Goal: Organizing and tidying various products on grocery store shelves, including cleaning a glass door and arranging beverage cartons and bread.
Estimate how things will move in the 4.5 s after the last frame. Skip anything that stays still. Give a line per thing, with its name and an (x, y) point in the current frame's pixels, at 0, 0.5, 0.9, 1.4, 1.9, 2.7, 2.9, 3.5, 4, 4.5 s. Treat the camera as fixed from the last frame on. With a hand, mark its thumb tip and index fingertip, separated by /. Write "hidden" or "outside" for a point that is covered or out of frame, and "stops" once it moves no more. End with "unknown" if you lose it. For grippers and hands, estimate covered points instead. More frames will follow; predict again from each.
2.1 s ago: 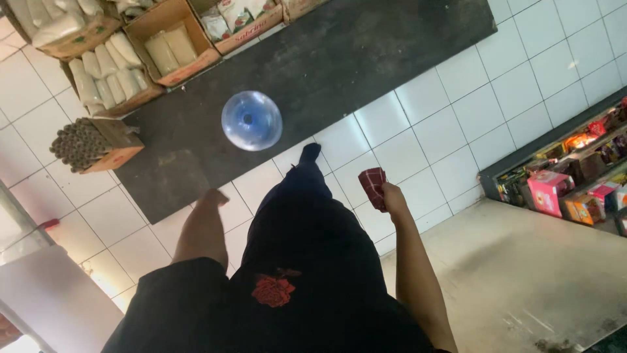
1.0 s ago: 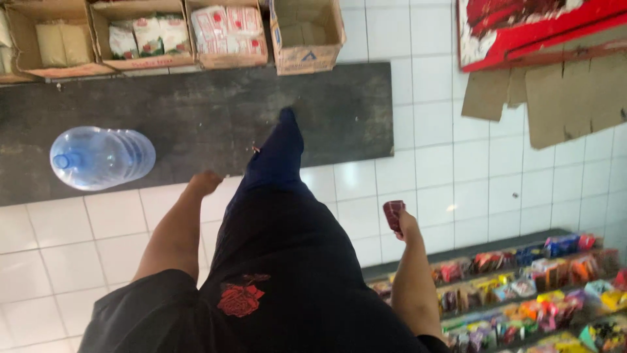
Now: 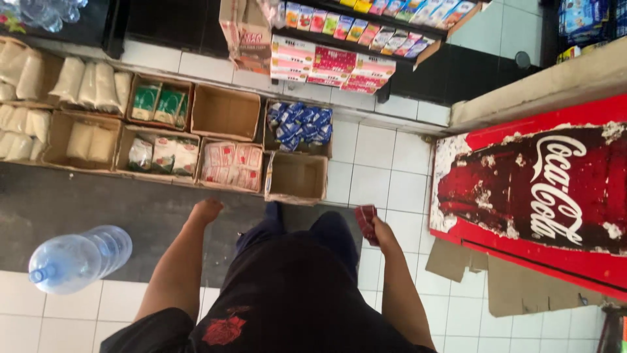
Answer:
red checkered cloth: (366, 222) (413, 171) (428, 70) outside outside (514, 28) (513, 27) (506, 30) (501, 28) (504, 37)
left hand: (228, 205)/(226, 204) (292, 113)/(291, 111) (381, 2)/outside outside outside outside outside outside outside outside
right hand: (374, 215)/(366, 221) (413, 163)/(413, 173) (428, 69)/(421, 74) outside (528, 0)/outside (514, 30)/(518, 17) (511, 30)/(515, 15) (506, 33)/(508, 24) (500, 31)/(504, 17) (503, 38)/(506, 26)

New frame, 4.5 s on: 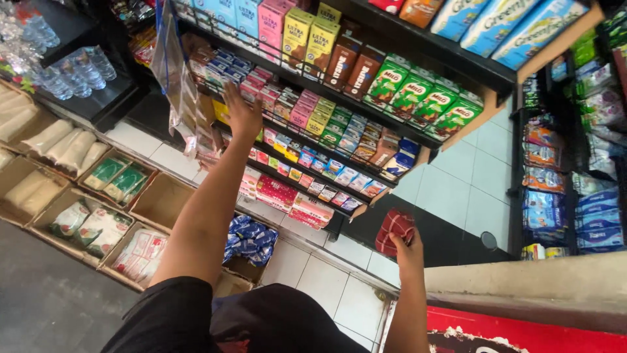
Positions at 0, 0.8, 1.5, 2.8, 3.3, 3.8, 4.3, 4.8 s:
red checkered cloth: (395, 232) (396, 240) (396, 242) (387, 243) (387, 227) (386, 230) (387, 239) (393, 251)
left hand: (259, 96)/(226, 80) (259, 95)/(229, 79) (227, 97)/(220, 66) (272, 152)/(271, 155) (289, 150)/(284, 152) (294, 152)/(293, 160) (304, 152)/(309, 165) (307, 167)/(311, 173)
right hand: (392, 234)/(400, 222) (394, 242)/(400, 231) (394, 244)/(400, 232) (385, 246)/(390, 236) (385, 229)/(390, 218) (384, 231)/(389, 220) (385, 241)/(390, 229) (391, 253)/(396, 243)

